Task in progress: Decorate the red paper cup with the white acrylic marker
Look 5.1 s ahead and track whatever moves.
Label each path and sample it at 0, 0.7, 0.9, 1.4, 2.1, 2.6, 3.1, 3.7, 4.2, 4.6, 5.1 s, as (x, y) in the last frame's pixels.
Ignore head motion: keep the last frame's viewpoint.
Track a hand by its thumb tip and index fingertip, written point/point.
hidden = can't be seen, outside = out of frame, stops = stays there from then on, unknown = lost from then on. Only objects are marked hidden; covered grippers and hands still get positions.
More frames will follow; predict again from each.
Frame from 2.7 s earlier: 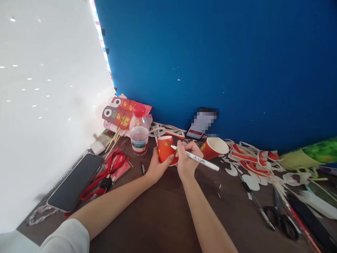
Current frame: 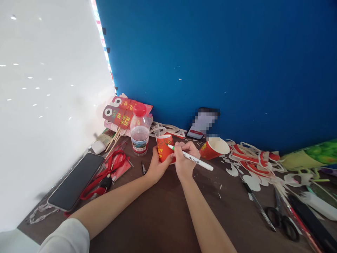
red paper cup: (165, 148) (165, 148) (165, 148) (166, 147) (164, 147) (164, 146) (163, 146) (167, 148) (179, 156) (182, 169) (178, 188)
white acrylic marker with green tip: (191, 157) (193, 157) (194, 157) (193, 158) (189, 158) (190, 158) (191, 158) (199, 157) (224, 158) (227, 184) (231, 218)
left hand: (174, 152)/(164, 146) (171, 150)/(163, 147) (171, 151)/(164, 147) (171, 151)/(162, 145) (172, 152)/(162, 144) (171, 150)/(162, 144) (170, 149)/(162, 145) (172, 151)/(164, 143) (179, 163)/(168, 147) (179, 162)/(177, 151) (186, 178)/(190, 168)
right hand: (174, 142)/(183, 152) (179, 144)/(185, 153) (180, 144)/(185, 153) (181, 140)/(181, 144) (175, 143)/(180, 152) (176, 143)/(180, 153) (178, 143)/(182, 153) (193, 139)/(187, 146) (202, 143)/(204, 146) (202, 169)/(205, 173) (202, 194)/(209, 209)

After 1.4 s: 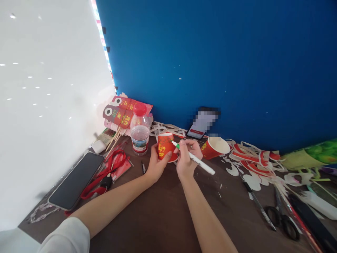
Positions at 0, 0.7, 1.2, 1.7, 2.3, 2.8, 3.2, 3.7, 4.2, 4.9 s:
red paper cup: (166, 147) (165, 146) (164, 146) (164, 146) (168, 148) (179, 156) (182, 168) (179, 187) stops
white acrylic marker with green tip: (193, 157) (189, 158) (190, 158) (192, 158) (200, 157) (224, 157) (227, 183) (231, 217) (224, 226) (223, 225)
left hand: (172, 150)/(162, 144) (172, 151)/(162, 144) (171, 150)/(163, 144) (170, 149)/(163, 144) (172, 150)/(165, 143) (180, 163)/(169, 147) (179, 162)/(177, 150) (187, 178)/(190, 167) stops
right hand: (181, 139)/(181, 144) (175, 142)/(180, 152) (176, 143)/(181, 152) (178, 142)/(182, 152) (194, 139)/(188, 146) (202, 142)/(205, 145) (202, 168)/(205, 173) (202, 194)/(209, 209) (195, 198)/(203, 213) (194, 196)/(201, 210)

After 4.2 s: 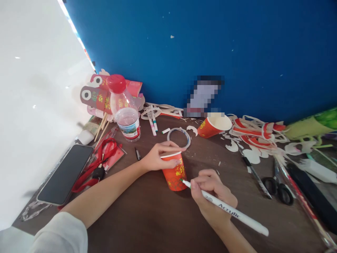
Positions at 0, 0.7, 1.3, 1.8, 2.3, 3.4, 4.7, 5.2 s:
white acrylic marker with green tip: (223, 206) (222, 205) (235, 203) (219, 206) (220, 205) (227, 201) (220, 202) (217, 202)
left hand: (181, 161)/(187, 150) (181, 162)/(188, 151) (178, 162)/(184, 149) (177, 163)/(183, 150) (177, 163)/(183, 150) (178, 155)/(170, 158) stops
right hand: (192, 180)/(201, 194) (191, 178)/(198, 191) (238, 191)/(207, 183) (191, 183)/(197, 189) (192, 180)/(199, 188) (203, 182)/(206, 183) (193, 181)/(197, 187) (191, 181)/(194, 185)

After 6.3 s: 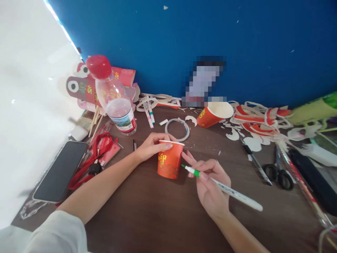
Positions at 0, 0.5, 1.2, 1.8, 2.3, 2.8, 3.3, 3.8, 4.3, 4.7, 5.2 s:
white acrylic marker with green tip: (222, 187) (214, 193) (214, 191) (219, 179) (223, 190) (215, 190) (218, 190) (222, 188) (225, 185) (222, 184) (224, 181)
left hand: (174, 146)/(168, 149) (177, 151)/(174, 151) (177, 151)/(174, 151) (177, 147)/(173, 152) (178, 151)/(172, 154) (177, 151)/(170, 154) (177, 151)/(172, 153) (177, 149)/(171, 153) (175, 148)/(171, 154) (175, 148)/(174, 154) (175, 148)/(176, 152)
right hand: (199, 171)/(198, 172) (187, 172)/(191, 181) (188, 170)/(191, 181) (201, 162)/(198, 169) (196, 168)/(196, 179) (189, 169)/(190, 181) (192, 168)/(194, 183) (199, 167)/(199, 183) (202, 165)/(200, 173) (199, 165)/(196, 177) (199, 163)/(198, 176)

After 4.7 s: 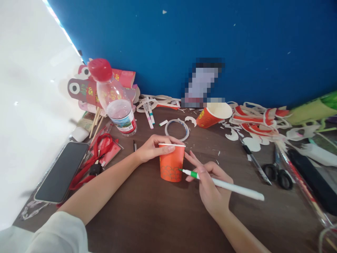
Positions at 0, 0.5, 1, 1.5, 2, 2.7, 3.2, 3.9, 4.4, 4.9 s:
red paper cup: (172, 163) (172, 162) (177, 160) (175, 157) (175, 157) (175, 158) (174, 157) (173, 157) (172, 156) (167, 155)
white acrylic marker with green tip: (221, 183) (223, 181) (220, 172) (228, 187) (221, 197) (223, 194) (226, 189) (220, 191) (213, 192) (216, 198)
left hand: (175, 149)/(174, 154) (175, 148)/(176, 152) (175, 147)/(174, 153) (179, 150)/(175, 148) (180, 154)/(172, 152) (179, 153)/(171, 151) (179, 152)/(171, 150) (177, 151)/(170, 149) (175, 149)/(170, 146) (171, 145)/(174, 139)
right hand: (199, 165)/(195, 177) (199, 163)/(198, 176) (209, 157)/(202, 165) (205, 166)/(200, 172) (192, 169)/(190, 178) (195, 167)/(197, 182) (201, 164)/(203, 163) (191, 168)/(197, 176) (186, 171)/(190, 175) (190, 174)/(194, 178)

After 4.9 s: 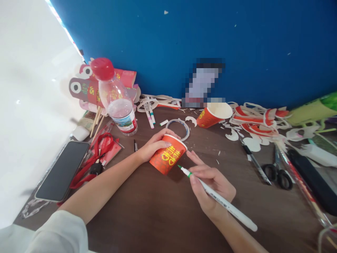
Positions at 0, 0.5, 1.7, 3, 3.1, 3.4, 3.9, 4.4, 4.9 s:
red paper cup: (168, 155) (169, 160) (168, 160) (177, 155) (178, 154) (183, 150) (184, 148) (184, 153) (185, 156)
white acrylic marker with green tip: (217, 197) (208, 205) (207, 207) (218, 179) (218, 178) (223, 177) (217, 182) (231, 198) (234, 195)
left hand: (172, 145)/(175, 139) (178, 154)/(179, 148) (177, 153)/(179, 148) (167, 138)/(179, 135) (167, 140)/(179, 134) (170, 138)/(184, 141) (185, 165)/(186, 147) (184, 167)/(185, 150) (184, 171)/(187, 149)
right hand: (191, 174)/(194, 178) (182, 181)/(185, 184) (181, 181)/(184, 186) (194, 161)/(210, 156) (195, 159)/(210, 154) (197, 159)/(215, 153) (197, 164)/(208, 150) (203, 173)/(210, 173) (203, 167)/(211, 174)

